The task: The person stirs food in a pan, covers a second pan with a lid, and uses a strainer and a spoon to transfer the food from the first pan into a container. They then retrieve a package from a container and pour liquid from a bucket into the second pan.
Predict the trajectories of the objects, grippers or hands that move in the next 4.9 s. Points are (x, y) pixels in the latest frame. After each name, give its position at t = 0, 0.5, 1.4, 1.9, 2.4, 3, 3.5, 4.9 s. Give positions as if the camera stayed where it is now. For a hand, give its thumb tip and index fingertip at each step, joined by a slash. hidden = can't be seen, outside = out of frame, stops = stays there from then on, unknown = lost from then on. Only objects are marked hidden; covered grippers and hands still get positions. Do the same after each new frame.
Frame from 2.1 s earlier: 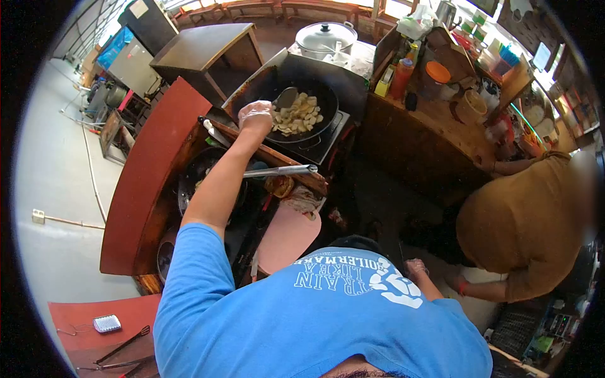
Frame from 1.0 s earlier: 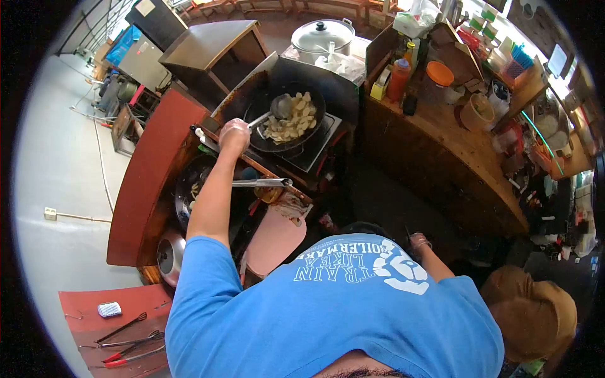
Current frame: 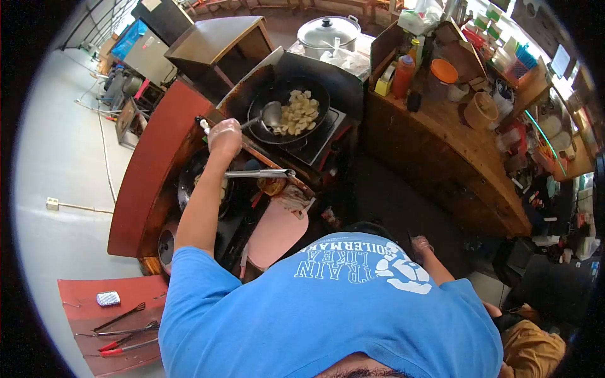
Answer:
metal spatula: (257, 120) (257, 122) (275, 118) (275, 106) (273, 117) (265, 110) (274, 107) (269, 113)
left hand: (238, 126)/(236, 128) (239, 131)/(238, 133) (261, 128)/(261, 131) (258, 126)/(257, 129) (258, 129)/(258, 135) (251, 128)/(251, 127) (253, 117)/(254, 118) (247, 127)/(247, 127)
right hand: (410, 246)/(414, 244) (412, 247)/(415, 244) (429, 228)/(427, 227) (431, 226)/(426, 220) (427, 223)/(423, 218) (414, 247)/(409, 240) (393, 266)/(394, 265) (413, 264)/(416, 264)

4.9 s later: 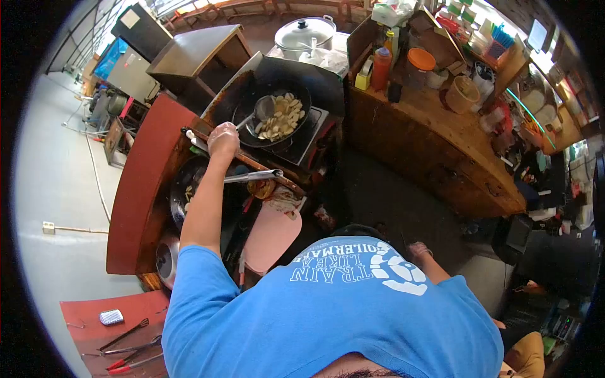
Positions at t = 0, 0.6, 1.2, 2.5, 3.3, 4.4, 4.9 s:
metal spatula: (252, 116) (270, 118) (252, 113) (244, 126) (237, 120) (221, 132) (161, 240)
left hand: (232, 132)/(232, 132) (252, 133)/(251, 134) (231, 128)/(231, 129) (229, 144)/(229, 142) (224, 131)/(226, 135) (212, 154)/(213, 156) (179, 274)/(176, 269)
right hand: (411, 253)/(414, 252) (424, 230)/(421, 226) (427, 245)/(425, 243) (433, 233)/(431, 232) (420, 242)/(420, 241) (401, 212)/(404, 210) (286, 255)/(287, 252)

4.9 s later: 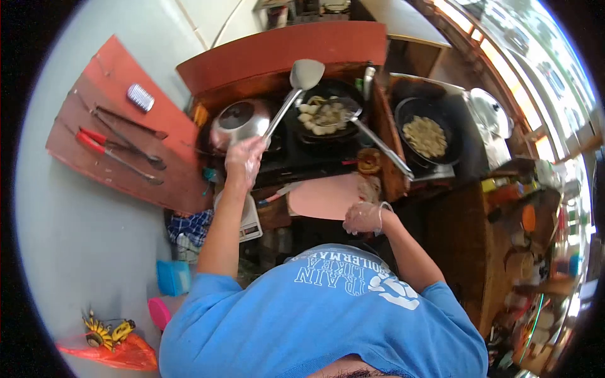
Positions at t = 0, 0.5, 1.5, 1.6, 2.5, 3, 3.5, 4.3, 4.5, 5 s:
metal spatula: (287, 104) (211, 182) (239, 163) (246, 158) (280, 168) (278, 150) (288, 99) (298, 118) (300, 112) (307, 122)
domed steel wok lid: (241, 124) (234, 127) (315, 60) (363, 59) (429, 131) stops
long-handled mesh strainer: (357, 122) (357, 122) (357, 122) (357, 122) (357, 122) (357, 122) (355, 122) (366, 111) stops
left hand: (265, 143)/(265, 136) (211, 225)/(207, 222) (233, 212)/(228, 208) (240, 207)/(235, 205) (282, 221)/(275, 218) (273, 196)/(266, 189) (273, 117)/(271, 119) (281, 128)/(279, 125) (277, 124)/(276, 121) (284, 131)/(281, 132)
right hand: (352, 228)/(353, 227) (232, 109)/(238, 109) (316, 25)/(340, 27) (367, 23)/(396, 28) (437, 114)/(442, 110) (431, 113)/(435, 112) (391, 157)/(398, 155) (370, 152)/(378, 160) stops

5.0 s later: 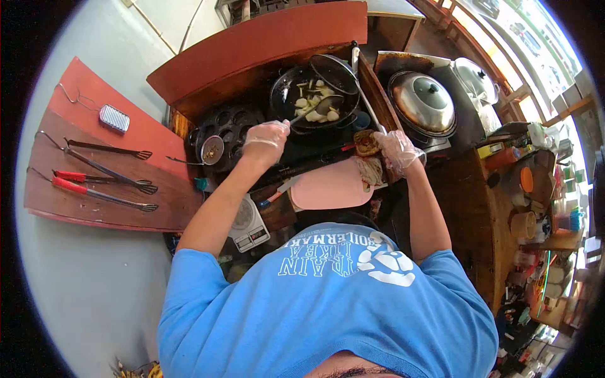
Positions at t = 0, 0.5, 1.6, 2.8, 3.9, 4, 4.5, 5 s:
metal spatula: (306, 113) (285, 103) (291, 101) (293, 107) (306, 88) (311, 87) (304, 93) (298, 110)
left hand: (283, 127)/(279, 128) (266, 118)/(261, 123) (270, 117)/(261, 127) (263, 126)/(262, 121) (288, 109)/(286, 112) (294, 107)/(292, 110) (282, 111)/(280, 114) (275, 128)/(273, 131)
right hand: (374, 137)/(383, 146) (385, 136)/(389, 151) (386, 137)/(394, 151) (385, 135)/(391, 152) (389, 135)/(392, 155) (386, 136)/(391, 155) (384, 141)/(384, 158) (377, 145)/(382, 161)

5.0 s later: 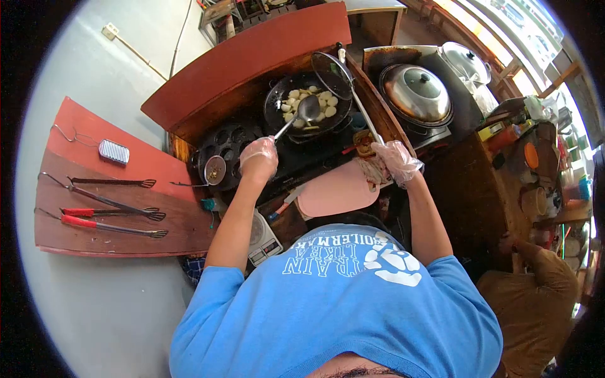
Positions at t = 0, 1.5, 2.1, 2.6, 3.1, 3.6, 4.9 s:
metal spatula: (292, 121) (294, 112) (267, 102) (274, 99) (283, 123) (291, 119) (262, 112)
left hand: (271, 142)/(270, 145) (272, 133)/(271, 132) (258, 122)/(257, 127) (258, 117)/(259, 119) (265, 137)/(262, 139) (282, 132)/(278, 129) (247, 135)/(246, 145)
right hand: (375, 145)/(382, 160) (375, 144)/(382, 162) (377, 142)/(383, 160) (380, 147)/(375, 145) (373, 150)/(374, 151) (367, 141)/(378, 154) (374, 135)/(382, 141)

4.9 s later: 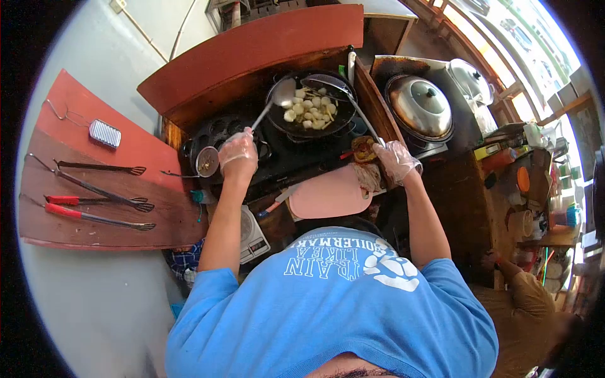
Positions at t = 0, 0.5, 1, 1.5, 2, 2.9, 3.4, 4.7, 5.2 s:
metal spatula: (268, 108) (290, 123) (288, 118) (280, 130) (264, 123) (286, 116) (344, 107) hidden (432, 135)
domed steel wok lid: (421, 107) (421, 107) (421, 107) (421, 107) (421, 107) (421, 107) (425, 106) (431, 99) (429, 94)
long-handled mesh strainer: (353, 101) (348, 104) (349, 106) (357, 103) (349, 108) (353, 115) stops
left hand: (249, 130)/(246, 141) (278, 138)/(270, 141) (265, 135)/(266, 133) (240, 146)/(245, 140) (235, 162)/(238, 151) (274, 154)/(269, 147) (337, 161)/(327, 153) (417, 147)/(412, 141) (421, 154)/(419, 151)
right hand: (378, 145)/(384, 151) (373, 157)/(377, 157) (377, 148)/(386, 164) (390, 145)/(400, 160) (390, 145)/(402, 148) (414, 161)/(424, 153) (439, 92)/(440, 91) (450, 78)/(452, 78) (444, 74)/(449, 77)

